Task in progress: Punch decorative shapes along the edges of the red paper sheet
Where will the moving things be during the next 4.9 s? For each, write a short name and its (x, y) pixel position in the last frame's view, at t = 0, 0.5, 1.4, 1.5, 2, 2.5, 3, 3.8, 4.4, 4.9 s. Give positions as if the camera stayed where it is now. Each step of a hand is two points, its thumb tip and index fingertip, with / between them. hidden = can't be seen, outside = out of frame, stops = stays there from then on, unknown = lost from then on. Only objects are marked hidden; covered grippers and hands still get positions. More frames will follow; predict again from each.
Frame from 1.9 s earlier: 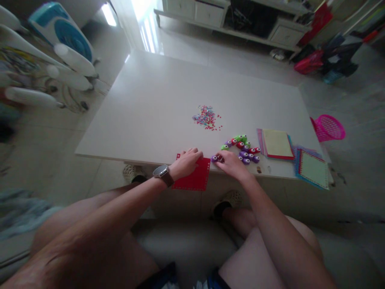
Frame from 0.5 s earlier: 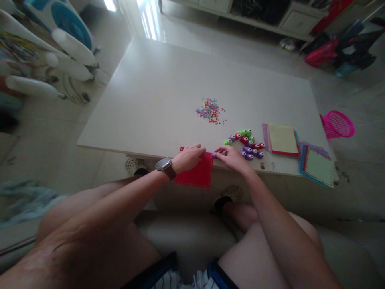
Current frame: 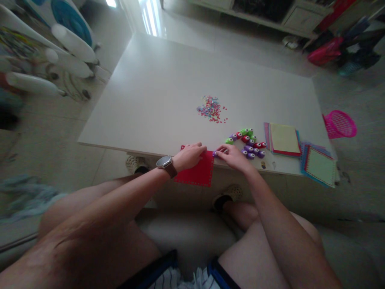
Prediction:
red paper sheet: (196, 168) (196, 167) (196, 168) (196, 168) (196, 166) (197, 164) (197, 165) (199, 160) stops
purple craft punch: (217, 153) (215, 154) (213, 153) (216, 151) (227, 146) (229, 151) (228, 152) (214, 146) (164, 132) (155, 125)
left hand: (200, 156)/(203, 156) (200, 156)/(204, 156) (200, 156)/(214, 151) (201, 156)/(213, 149) (200, 156)/(206, 153) (201, 156)/(206, 153) (202, 158)/(205, 154) (219, 149)/(212, 145) (163, 132)/(166, 126) (165, 132)/(163, 125)
right hand: (216, 152)/(216, 154) (215, 152)/(215, 153) (213, 154)/(214, 153) (216, 151)/(217, 152) (225, 149)/(224, 146) (225, 153)/(221, 150) (224, 153)/(218, 141) (214, 153)/(207, 148) (210, 160)/(206, 159) (208, 164)/(207, 164)

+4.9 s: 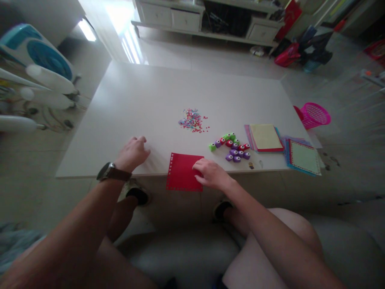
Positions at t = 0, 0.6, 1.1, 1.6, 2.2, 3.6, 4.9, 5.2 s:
purple craft punch: (138, 146) (125, 139) stops
green craft punch: (212, 148) (212, 148) (208, 153) (207, 155) (202, 156) (221, 152) hidden hidden
red craft punch: (222, 141) (222, 141) (222, 141) (222, 141) (222, 141) (222, 141) (218, 144) (200, 156)
left hand: (149, 150)/(147, 143) (177, 163)/(176, 153) (175, 168)/(186, 156) (181, 165)/(186, 158) (188, 160)/(188, 165) (189, 159)/(187, 165) (188, 163)/(192, 164) (189, 161)/(192, 164)
right hand: (196, 175)/(195, 175) (197, 168)/(193, 166) (210, 158)/(203, 150) (210, 160)/(203, 151) (203, 159)/(201, 156) (222, 154)/(219, 151) (218, 146)/(215, 144) (201, 159)/(199, 156)

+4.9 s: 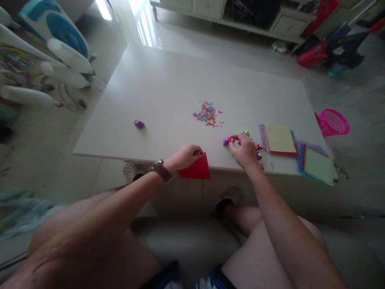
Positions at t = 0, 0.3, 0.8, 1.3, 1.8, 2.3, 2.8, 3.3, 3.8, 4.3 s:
red craft punch: (232, 140) (213, 150) (212, 152) (210, 157) (208, 159) (207, 157) (206, 156) (207, 155) (208, 155) (215, 152)
left hand: (200, 156)/(203, 157) (200, 153)/(203, 157) (201, 153)/(203, 156) (201, 154)/(204, 155) (202, 153)/(203, 153) (202, 159)/(199, 159) (201, 159)/(199, 159) (198, 162)/(207, 153) stops
right hand: (231, 142)/(229, 140) (214, 153)/(212, 150) (212, 155)/(210, 152) (209, 161)/(207, 158) (208, 161)/(204, 161) (206, 158)/(206, 159) (206, 156)/(205, 155) (206, 156)/(206, 156) (208, 158)/(207, 156) (212, 155)/(211, 152)

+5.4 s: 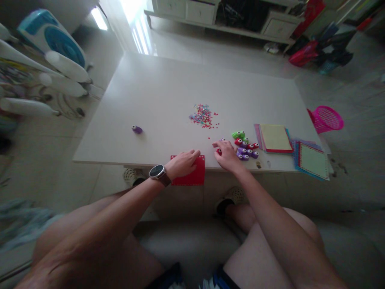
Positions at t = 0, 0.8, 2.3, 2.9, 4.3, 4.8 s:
red paper sheet: (188, 170) (188, 171) (196, 157) (196, 157) (197, 157) (189, 160)
red craft punch: (219, 152) hidden (189, 150) (172, 146) (135, 128) (135, 128)
left hand: (194, 163)/(198, 160) (194, 165)/(198, 164) (193, 155)/(193, 154) (170, 146)/(174, 146) (190, 158)/(198, 148) (189, 160)/(195, 154)
right hand: (217, 153)/(211, 146) (215, 145)/(213, 137) (198, 163)/(193, 157) (184, 203)/(178, 201) (187, 200)/(184, 197) (188, 195)/(185, 194)

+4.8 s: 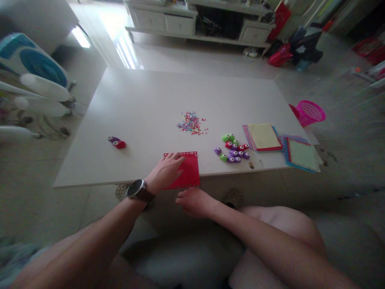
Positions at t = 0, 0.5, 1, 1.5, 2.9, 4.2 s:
purple craft punch: (218, 150) (218, 150) (218, 150) (210, 157) (201, 164) (199, 163)
left hand: (180, 170)/(186, 162) (180, 169)/(185, 155) (177, 171)/(180, 162) (176, 174)/(179, 166) (178, 168)/(183, 168) (183, 172)/(193, 164)
right hand: (183, 207)/(181, 206) (185, 191)/(182, 189) (197, 170)/(194, 169) (211, 158)/(206, 154) (202, 166)/(200, 165) (198, 163)/(196, 163)

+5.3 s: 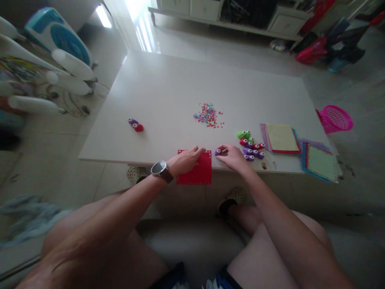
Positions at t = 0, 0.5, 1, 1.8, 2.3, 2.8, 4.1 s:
red paper sheet: (194, 167) (195, 166) (195, 167) (194, 159) stops
purple craft punch: (220, 152) (227, 153) (224, 154) (217, 149) (173, 138) hidden (143, 126)
left hand: (196, 162)/(205, 153) (197, 162)/(204, 154) (197, 161)/(204, 153) (207, 152)/(208, 147) (178, 142)/(177, 139) (172, 143)/(174, 142) (189, 156)/(176, 137)
right hand: (218, 155)/(217, 151) (226, 154)/(223, 149) (220, 154)/(215, 141) (219, 153)/(214, 147) (209, 159)/(202, 153) (209, 162)/(202, 158) (195, 216)/(194, 216)

